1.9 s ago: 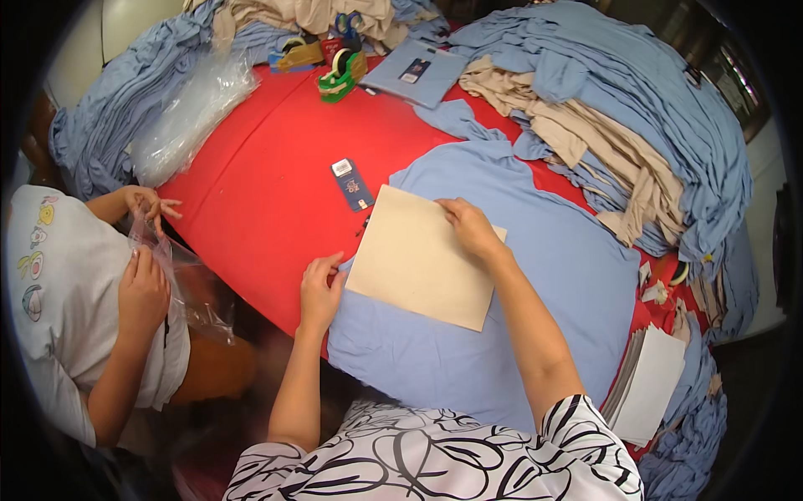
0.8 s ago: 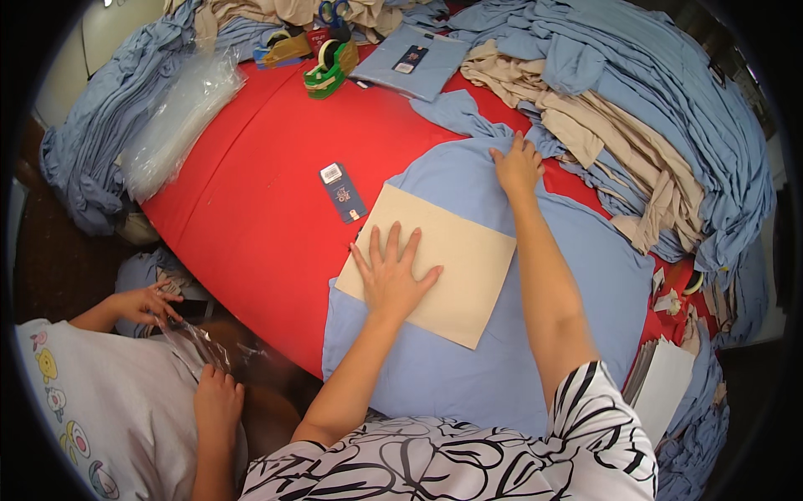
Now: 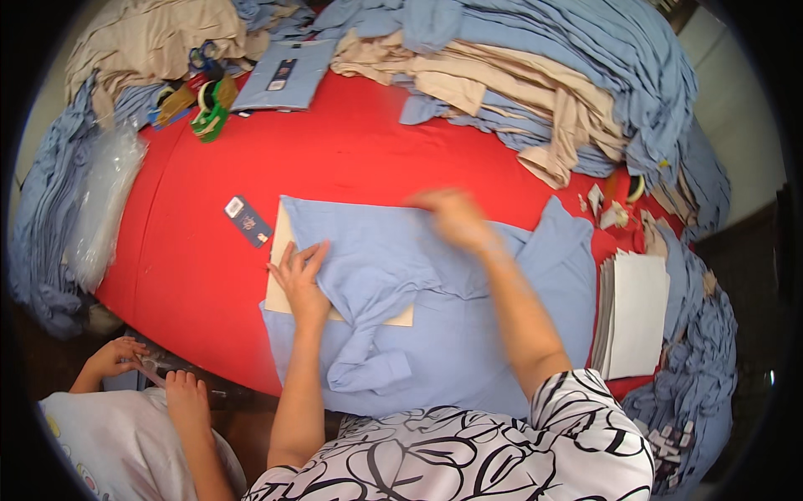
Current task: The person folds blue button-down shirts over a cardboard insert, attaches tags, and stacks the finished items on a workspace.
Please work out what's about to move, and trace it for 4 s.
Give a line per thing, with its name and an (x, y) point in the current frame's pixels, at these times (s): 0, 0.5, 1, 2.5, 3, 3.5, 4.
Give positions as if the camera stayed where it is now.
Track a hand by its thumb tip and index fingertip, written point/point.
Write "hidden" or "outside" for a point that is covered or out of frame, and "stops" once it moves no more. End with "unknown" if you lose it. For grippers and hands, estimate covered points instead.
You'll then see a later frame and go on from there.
light blue button-down shirt: (433, 301) (440, 314) (439, 320) (442, 317) (446, 322) (448, 318) (444, 308)
left hand: (323, 273)/(325, 245) (308, 268)/(302, 265) (312, 290)/(311, 270) (325, 280)/(323, 276) (340, 280)/(329, 268) (428, 337)/(415, 317) (446, 341)/(447, 327)
right hand: (431, 216)/(411, 202) (590, 302)/(592, 290) (537, 279)/(545, 257) (546, 300)/(539, 298) (511, 325)/(522, 317) (474, 340)/(457, 328) (462, 340)/(463, 327)

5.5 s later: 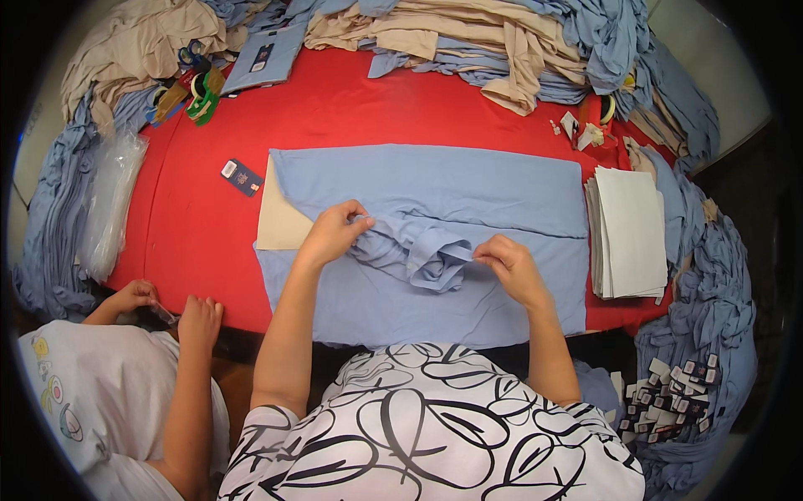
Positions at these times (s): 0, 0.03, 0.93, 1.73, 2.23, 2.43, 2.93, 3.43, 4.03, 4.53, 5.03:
light blue button-down shirt: (424, 238) (422, 239) (406, 245) (405, 242) (403, 243) (402, 244) (410, 248) (414, 241) (414, 236) (399, 247) (393, 226)
left hand: (373, 224)/(362, 223) (373, 225)/(362, 222) (383, 233)/(384, 221) (389, 225)/(388, 225) (384, 223)/(385, 218) (384, 226)/(385, 220) (385, 225)/(384, 218) (330, 211)/(338, 188) (341, 207)/(322, 185) (352, 246)/(336, 203) (301, 202)/(304, 203)
right hand: (482, 257)/(482, 255) (484, 259)/(482, 256) (393, 230)/(396, 222) (401, 222)/(402, 222) (397, 225)/(400, 223) (396, 228)/(399, 224) (393, 228)/(396, 228) (441, 246)/(450, 203) (453, 191)/(461, 173) (391, 265)/(389, 235) (357, 265)/(356, 254)

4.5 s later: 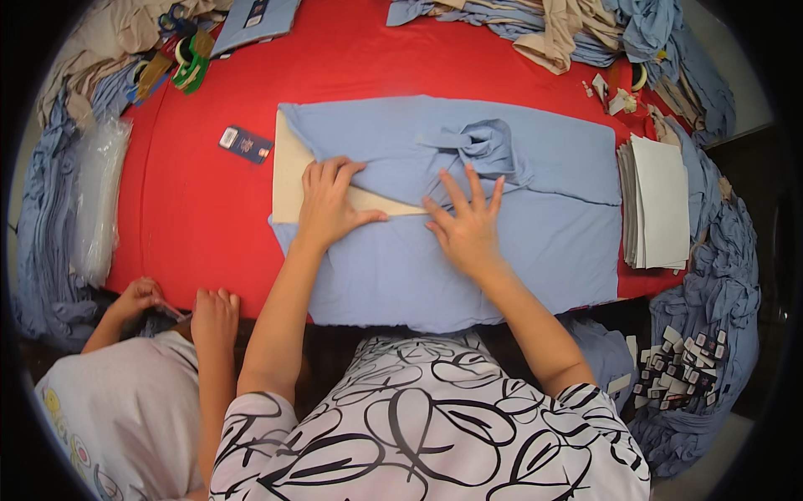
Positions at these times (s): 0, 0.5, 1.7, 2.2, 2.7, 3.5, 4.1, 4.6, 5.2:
light blue button-down shirt: (437, 213) (431, 191) (469, 159) (471, 159) (439, 155) (452, 155) (441, 143) stops
left hand: (382, 214)/(360, 166) (320, 169)/(320, 168) (293, 157)/(292, 145) (305, 131)/(300, 123) (373, 147)/(371, 137) (369, 160)/(361, 149) (375, 111)/(366, 112) (412, 157)/(407, 150) (361, 157)/(352, 109)
right hand: (428, 233)/(426, 201) (396, 239)/(391, 226) (582, 174)/(601, 165) (590, 146)/(595, 133) (416, 41)/(430, 33) (521, 156)/(525, 137) (519, 111)/(498, 93) (450, 119)/(447, 108) (442, 164)/(440, 148)

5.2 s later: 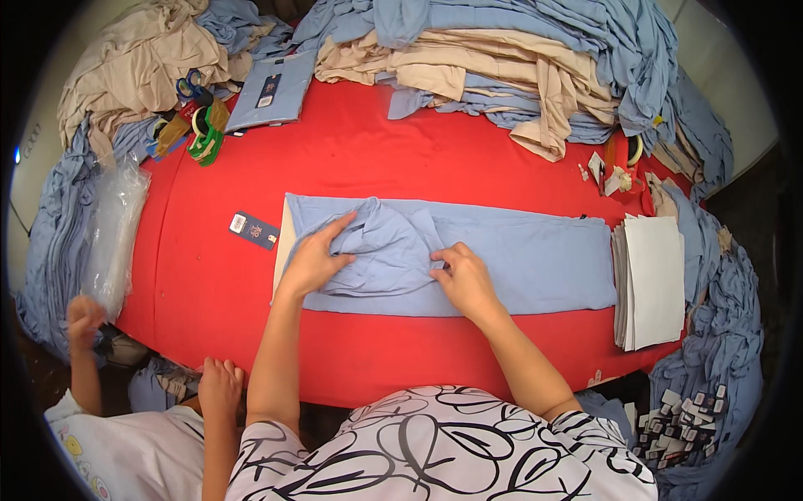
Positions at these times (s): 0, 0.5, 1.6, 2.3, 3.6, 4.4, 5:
light blue button-down shirt: (433, 254) (428, 263) (413, 260) (421, 257) (460, 261) (429, 258) (392, 256)
left hand: (360, 262)/(353, 213) (365, 271)/(360, 254) (344, 265)/(321, 257) (348, 296)/(337, 241) (518, 279)/(520, 240) (489, 273)/(490, 241) (468, 238)/(452, 224)
right hand: (435, 269)/(434, 253) (399, 261)/(387, 239) (407, 260)/(402, 238) (383, 284)/(402, 229) (587, 282)/(607, 277) (519, 255)/(528, 235) (545, 254)/(533, 243)

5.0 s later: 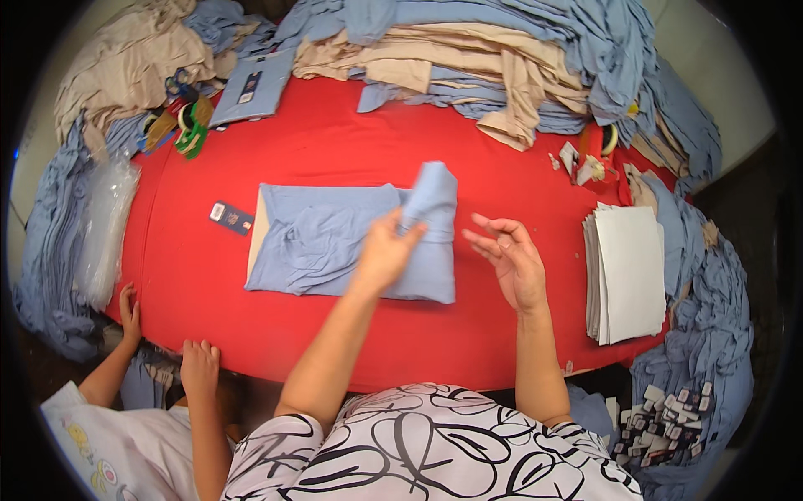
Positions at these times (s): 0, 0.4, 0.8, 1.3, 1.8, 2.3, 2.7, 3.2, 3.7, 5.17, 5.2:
light blue button-down shirt: (351, 240) (322, 237) (382, 255) (394, 250) (394, 251) (393, 251) (391, 245) (383, 243) (377, 232) (371, 272) (374, 280)
beige cardboard insert: (258, 229) hidden hidden hidden hidden hidden hidden hidden hidden (358, 238) (361, 228)
left hand: (423, 223)/(411, 210) (262, 230)/(250, 223) (340, 292)/(327, 293) (395, 171)/(376, 165) (412, 182)/(402, 170) (405, 187)/(401, 182) (401, 187)/(393, 181) (389, 172)/(381, 165) (334, 287)/(323, 287) (291, 251)/(289, 213) (293, 246)/(292, 208)
right hand: (500, 238)/(488, 227) (439, 244)/(430, 229) (394, 215)/(397, 191) (426, 187)/(425, 182) (425, 193)/(426, 192) (449, 197)/(449, 200) (422, 187)/(412, 184) (435, 201)/(428, 193) (363, 293)/(358, 292) (462, 250)/(404, 219) (464, 242)/(403, 209)

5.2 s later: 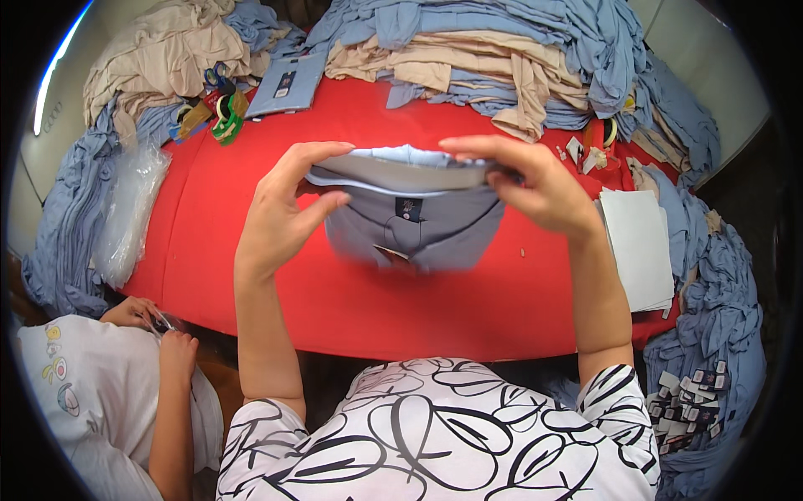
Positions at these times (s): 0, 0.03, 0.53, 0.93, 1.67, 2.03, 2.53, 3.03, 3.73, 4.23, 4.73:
light blue button-down shirt: (414, 210) (416, 219) (405, 267) (404, 269) (407, 264) (404, 262) stops
beige cardboard insert: (408, 174) (410, 167) (402, 201) (438, 205) (376, 196) (372, 194) (397, 191) stops
navy hang tag: (394, 257) (394, 257) (394, 257) (394, 257) (394, 257) (394, 257) (394, 257) (394, 257) (384, 251) (402, 272) (403, 265)
left hand: (345, 191)/(348, 157) (347, 187)/(351, 155) (368, 194)/(363, 194) (368, 215)/(361, 204) (435, 203)/(425, 200) (428, 198)/(420, 193) (410, 253)/(418, 235) (427, 294)/(419, 236) (380, 238)/(368, 226) (383, 270)/(378, 250) (355, 223)/(341, 203)
right hand: (490, 191)/(445, 161) (492, 184)/(444, 154) (424, 207)/(424, 201) (376, 204)/(376, 194) (441, 190)/(446, 191) (435, 221)/(440, 210) (425, 268)/(424, 244) (431, 243)/(437, 242) (398, 239)/(405, 233) (416, 257)/(421, 245) (444, 206)/(442, 191)

